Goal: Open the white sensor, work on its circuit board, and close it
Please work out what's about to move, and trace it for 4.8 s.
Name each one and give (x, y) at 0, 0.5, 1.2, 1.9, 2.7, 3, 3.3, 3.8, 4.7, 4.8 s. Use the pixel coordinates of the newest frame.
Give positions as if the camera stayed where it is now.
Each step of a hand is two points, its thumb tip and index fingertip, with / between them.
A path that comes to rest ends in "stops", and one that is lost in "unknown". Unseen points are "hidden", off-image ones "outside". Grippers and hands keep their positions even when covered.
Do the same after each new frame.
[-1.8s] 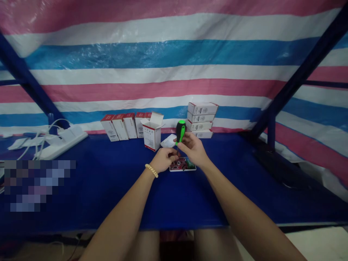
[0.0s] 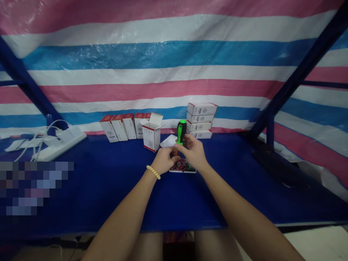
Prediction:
green and black screwdriver: (181, 136) (183, 136) (182, 136) (182, 137) (180, 137) (191, 128) (190, 132) (185, 146) (182, 149) (183, 149)
left hand: (179, 157)/(176, 157) (180, 155)/(183, 154) (183, 158)/(178, 156) (182, 158)/(175, 158) (173, 161)/(177, 160) (177, 165)/(177, 164) (176, 165)/(177, 165) (177, 167)/(177, 167) (176, 165)/(175, 166) (176, 164)/(175, 165)
right hand: (174, 144)/(177, 136) (178, 142)/(177, 134) (176, 144)/(174, 137) (176, 145)/(175, 139) (179, 144)/(175, 138) (188, 133)/(187, 128) (188, 135)/(187, 131) (185, 152)/(186, 151) stops

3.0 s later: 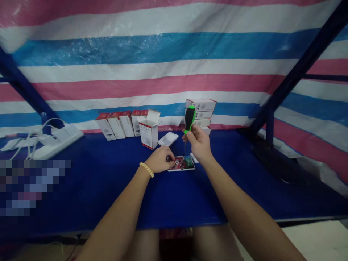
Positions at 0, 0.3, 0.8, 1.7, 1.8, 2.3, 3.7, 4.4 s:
green and black screwdriver: (188, 125) (188, 129) (183, 143) (180, 146) (181, 146) (184, 140) (198, 136) (203, 141)
left hand: (175, 163)/(174, 162) (174, 162)/(175, 163) (174, 165)/(175, 164) (174, 163)/(173, 163) (174, 162)/(173, 162) (175, 150)/(176, 151) (177, 174)/(176, 156) (172, 173)/(174, 157)
right hand: (186, 130)/(184, 124) (186, 132)/(185, 128) (183, 149)/(184, 148) (183, 152)/(182, 149) (183, 150)/(184, 148) (175, 148)/(179, 150) (195, 139)/(197, 137) (201, 145)/(205, 143)

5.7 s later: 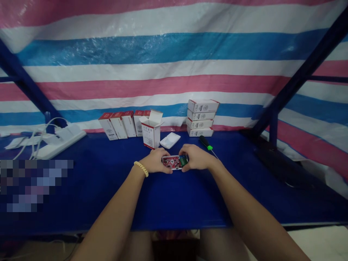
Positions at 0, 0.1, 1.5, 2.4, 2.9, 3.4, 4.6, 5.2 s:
red circuit board: (175, 162) (175, 162) (175, 160) (175, 155) (174, 154) (176, 156) (180, 154) (179, 152)
white sensor housing base: (176, 167) (176, 168) (176, 166) (174, 158) (173, 157) (179, 163) (176, 163) (176, 161)
left hand: (172, 173)/(170, 159) (172, 173)/(170, 159) (172, 171)/(169, 157) (170, 163)/(167, 150) (170, 161)/(167, 148) (174, 168)/(171, 152) (175, 164)/(173, 151) (166, 145)/(167, 148)
right hand: (183, 171)/(180, 157) (183, 171)/(180, 157) (184, 170)/(181, 156) (186, 159)/(183, 157) (186, 159)/(178, 153) (180, 156)/(180, 151) (181, 150)/(186, 146) (181, 148)/(184, 148)

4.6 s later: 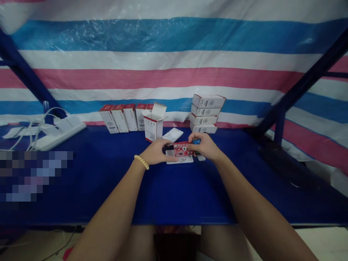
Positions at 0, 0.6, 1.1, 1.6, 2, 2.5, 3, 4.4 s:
red circuit board: (184, 149) (183, 148) (214, 138) (202, 137) (187, 142) (184, 144) (182, 143) (182, 149)
left hand: (177, 159)/(175, 146) (169, 140)/(169, 143) (138, 127)/(140, 130) (135, 123)/(131, 119) (181, 148)/(172, 127) (179, 151)/(176, 133) (171, 145)/(175, 146) (173, 143)/(172, 144)
right hand: (184, 146)/(190, 142) (184, 144)/(188, 143) (214, 133)/(217, 133) (204, 131)/(205, 131) (189, 136)/(191, 136) (186, 139)/(187, 138) (188, 144)/(188, 146) (182, 147)/(185, 147)

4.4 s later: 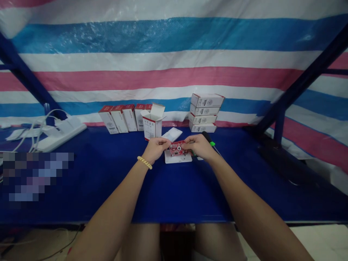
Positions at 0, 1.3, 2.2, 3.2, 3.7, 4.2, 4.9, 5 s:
red circuit board: (181, 149) (189, 140) (190, 139) (181, 149) (180, 148) (178, 148) (179, 152) (179, 152)
white sensor housing base: (178, 158) (178, 158) (179, 157) (180, 151) (181, 150) (180, 151) (180, 157) (180, 157)
left hand: (172, 143)/(171, 144) (166, 138)/(162, 149) (170, 165)/(171, 150) (177, 157)/(176, 142) (176, 155)/(175, 140) (177, 155)/(175, 140) (176, 162)/(179, 150) (175, 162)/(178, 150)
right hand: (181, 147)/(184, 147) (191, 136)/(191, 137) (193, 136)/(193, 136) (183, 144)/(184, 144) (181, 153)/(179, 138) (181, 154)/(180, 148) (188, 156)/(179, 145) (188, 156)/(181, 143)

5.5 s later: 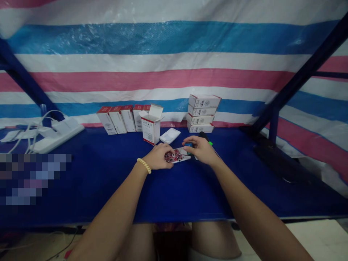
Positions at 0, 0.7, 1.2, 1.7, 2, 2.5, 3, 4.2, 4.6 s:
red circuit board: (176, 154) (179, 156) (180, 156) (179, 155) (180, 155) (180, 152) (180, 153) (179, 147) (178, 147)
white sensor housing base: (181, 157) (180, 160) (181, 160) (180, 160) (181, 159) (181, 157) (181, 157) (180, 150) (179, 150)
left hand: (171, 165)/(176, 154) (174, 165)/(177, 155) (176, 168)/(178, 156) (177, 166)/(179, 150) (179, 166)/(179, 154) (179, 163)/(178, 152) (180, 163)/(181, 152) (176, 156)/(180, 144) (174, 155)/(177, 140)
right hand: (183, 148)/(182, 142) (179, 149)/(182, 145) (182, 148)/(182, 147) (183, 151)/(184, 146) (184, 149)/(186, 146) (185, 146)/(185, 141) (185, 147)/(186, 144) (183, 140)/(182, 143) (183, 145)/(182, 141)

